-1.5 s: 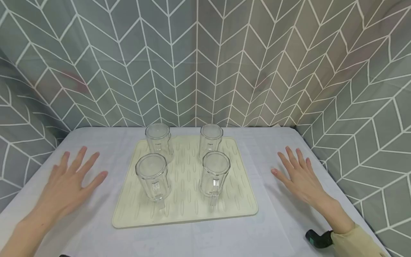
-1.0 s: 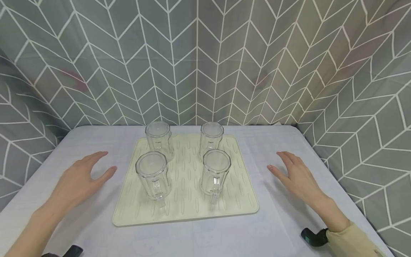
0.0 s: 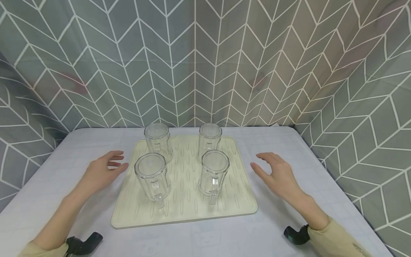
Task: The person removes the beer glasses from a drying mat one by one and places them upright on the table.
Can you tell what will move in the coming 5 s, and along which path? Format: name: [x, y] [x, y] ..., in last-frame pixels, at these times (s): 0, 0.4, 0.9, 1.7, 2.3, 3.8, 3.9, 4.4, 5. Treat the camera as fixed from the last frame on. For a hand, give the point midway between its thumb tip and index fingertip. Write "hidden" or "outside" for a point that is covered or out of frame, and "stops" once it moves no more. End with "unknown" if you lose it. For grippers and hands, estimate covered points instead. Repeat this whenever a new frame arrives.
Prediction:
left hand: [122, 159] [126, 160] [128, 164] [126, 168] stops
right hand: [255, 162] [248, 161] [240, 165] [230, 179] [215, 194] [216, 193] [217, 193] [220, 192] [222, 192]

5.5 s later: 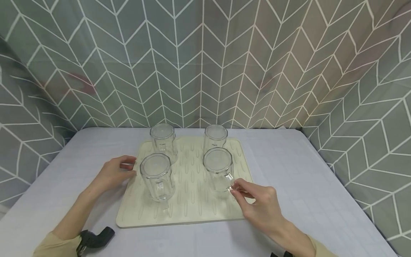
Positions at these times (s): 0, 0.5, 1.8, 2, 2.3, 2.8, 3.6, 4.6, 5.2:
left hand: [132, 168] [131, 169] [127, 154] [129, 149] [135, 147] [165, 158] [205, 172] [214, 170] [212, 168]

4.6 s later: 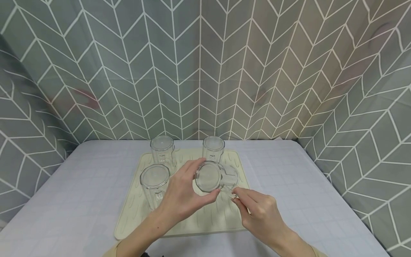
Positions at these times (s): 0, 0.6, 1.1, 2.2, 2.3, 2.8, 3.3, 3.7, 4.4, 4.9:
clear glass beer mug: [216, 176] [215, 176] [215, 173] [215, 163] [216, 163] [218, 162] [221, 161] [223, 160] [226, 161] [227, 160]
left hand: [212, 177] [210, 175] [208, 174] [205, 170] [206, 171] [208, 172] [210, 174] [212, 175] stops
right hand: [232, 198] [231, 196] [243, 186] [237, 183] [238, 182] [239, 181] [240, 180] [242, 179] [247, 180] [247, 182]

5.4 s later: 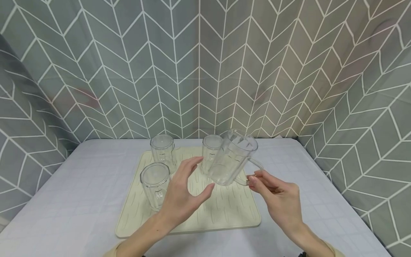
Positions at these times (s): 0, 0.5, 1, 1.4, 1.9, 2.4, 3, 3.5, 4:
clear glass beer mug: [232, 158] [239, 158] [244, 158] [246, 156] [250, 153] [255, 149] [262, 147] [268, 145] [274, 143]
left hand: [207, 173] [185, 165] [150, 153] [124, 152] [127, 171] [130, 178] stops
right hand: [252, 181] [257, 182] [261, 182] [263, 180] [265, 175] [269, 169] [276, 165] [282, 163] [288, 161]

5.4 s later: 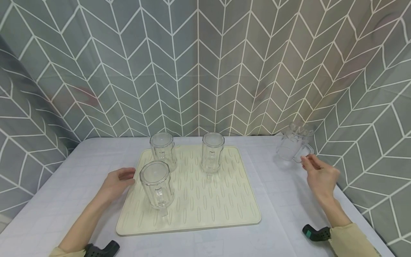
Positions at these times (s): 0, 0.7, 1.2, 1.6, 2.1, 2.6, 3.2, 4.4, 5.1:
clear glass beer mug: [293, 143] [297, 147] stops
right hand: [307, 156] [311, 159] [311, 160] [311, 161] [311, 161] [312, 160] [313, 160] [306, 155] [283, 159]

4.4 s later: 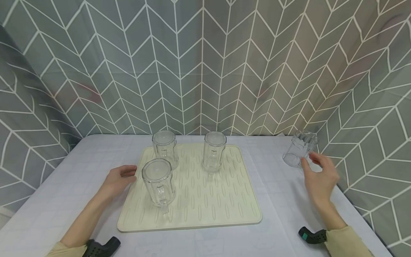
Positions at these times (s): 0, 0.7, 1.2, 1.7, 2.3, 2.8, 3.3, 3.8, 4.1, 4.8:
right hand: [308, 156] [285, 160] [272, 160] [264, 161] [248, 163] [232, 165] [220, 167] [212, 168] stops

